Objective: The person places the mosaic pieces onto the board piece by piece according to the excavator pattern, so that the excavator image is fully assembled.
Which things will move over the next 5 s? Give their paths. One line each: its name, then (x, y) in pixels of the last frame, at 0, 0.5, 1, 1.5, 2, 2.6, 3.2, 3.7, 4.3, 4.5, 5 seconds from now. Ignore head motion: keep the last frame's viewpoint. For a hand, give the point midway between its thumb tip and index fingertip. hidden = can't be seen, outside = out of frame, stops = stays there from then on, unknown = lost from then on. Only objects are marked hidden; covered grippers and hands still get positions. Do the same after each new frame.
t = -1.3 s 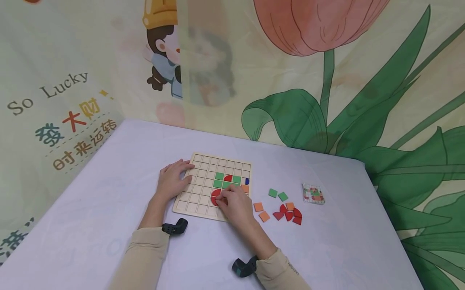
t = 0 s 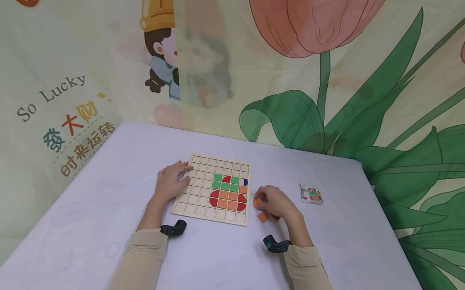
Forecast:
orange square tile: (258, 204) (258, 201) (240, 184) (212, 174) stops
red quarter-circle tile: (282, 210) (282, 210) (282, 210) (282, 210) (282, 210) (282, 210) (282, 210) (283, 209) (272, 190) (249, 175) (222, 167)
right hand: (254, 205) (254, 202) (236, 183) (209, 173) (208, 176) (219, 180) (283, 213) (281, 211) (270, 189) (250, 173) (222, 166)

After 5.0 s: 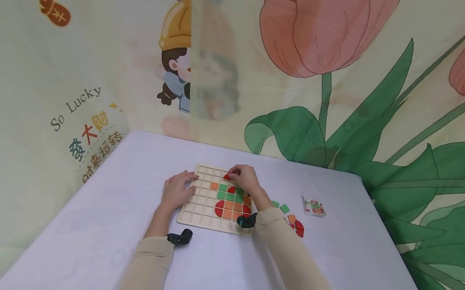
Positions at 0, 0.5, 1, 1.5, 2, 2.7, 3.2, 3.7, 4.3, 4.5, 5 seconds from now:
orange square tile: (292, 218) (292, 218) (292, 218) (292, 218) (292, 218) hidden hidden hidden (297, 201) (287, 187) (240, 175)
right hand: (227, 175) (224, 177) (223, 178) (224, 180) (266, 184) (276, 198) (281, 201) (292, 203) (294, 202) (285, 188) (238, 174)

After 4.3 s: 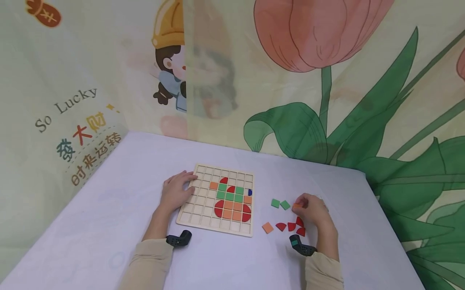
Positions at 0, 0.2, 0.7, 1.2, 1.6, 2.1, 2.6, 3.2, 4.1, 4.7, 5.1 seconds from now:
orange square tile: (296, 207) (286, 192) (237, 179) (231, 182) stops
red quarter-circle tile: (281, 226) (281, 226) (281, 226) (281, 226) (281, 226) (281, 226) (281, 225) (276, 212) (241, 181) stops
right hand: (294, 207) (284, 193) (235, 177) (231, 180) (232, 182) (256, 205) (270, 228) (270, 216) (238, 179) (238, 182) (262, 187)

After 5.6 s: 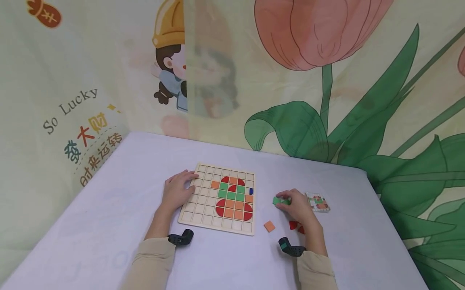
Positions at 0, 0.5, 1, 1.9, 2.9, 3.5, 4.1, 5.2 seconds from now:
green square tile: (277, 201) (276, 199) (276, 197) (274, 198) (207, 180) stops
right hand: (276, 201) (275, 200) (276, 197) (276, 196) (206, 178) (206, 183) (253, 186) (300, 214)

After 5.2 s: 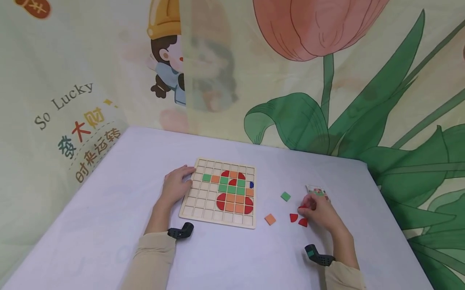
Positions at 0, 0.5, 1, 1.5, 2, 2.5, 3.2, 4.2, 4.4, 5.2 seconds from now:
red quarter-circle tile: (303, 209) (287, 193) (233, 174) (205, 174) (196, 178) stops
green square tile: (286, 197) (286, 197) (286, 197) (286, 197) (286, 197) (286, 197) (286, 197) (282, 187) (266, 180) (198, 180)
right hand: (300, 207) (285, 191) (230, 174) (203, 173) (196, 174) (197, 176) (271, 183) (280, 187) (265, 180) (196, 178)

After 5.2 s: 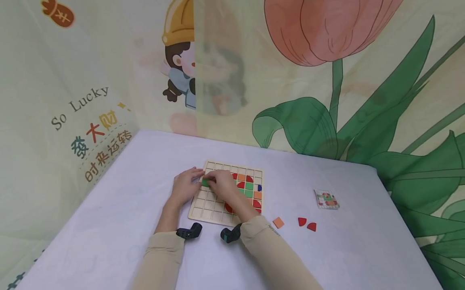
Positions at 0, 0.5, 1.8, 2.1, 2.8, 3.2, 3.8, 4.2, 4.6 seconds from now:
orange square tile: (278, 222) (278, 222) (278, 222) (279, 220) (213, 190) (203, 190) stops
right hand: (204, 180) (203, 182) (276, 224) (276, 222) (213, 189) (203, 188) stops

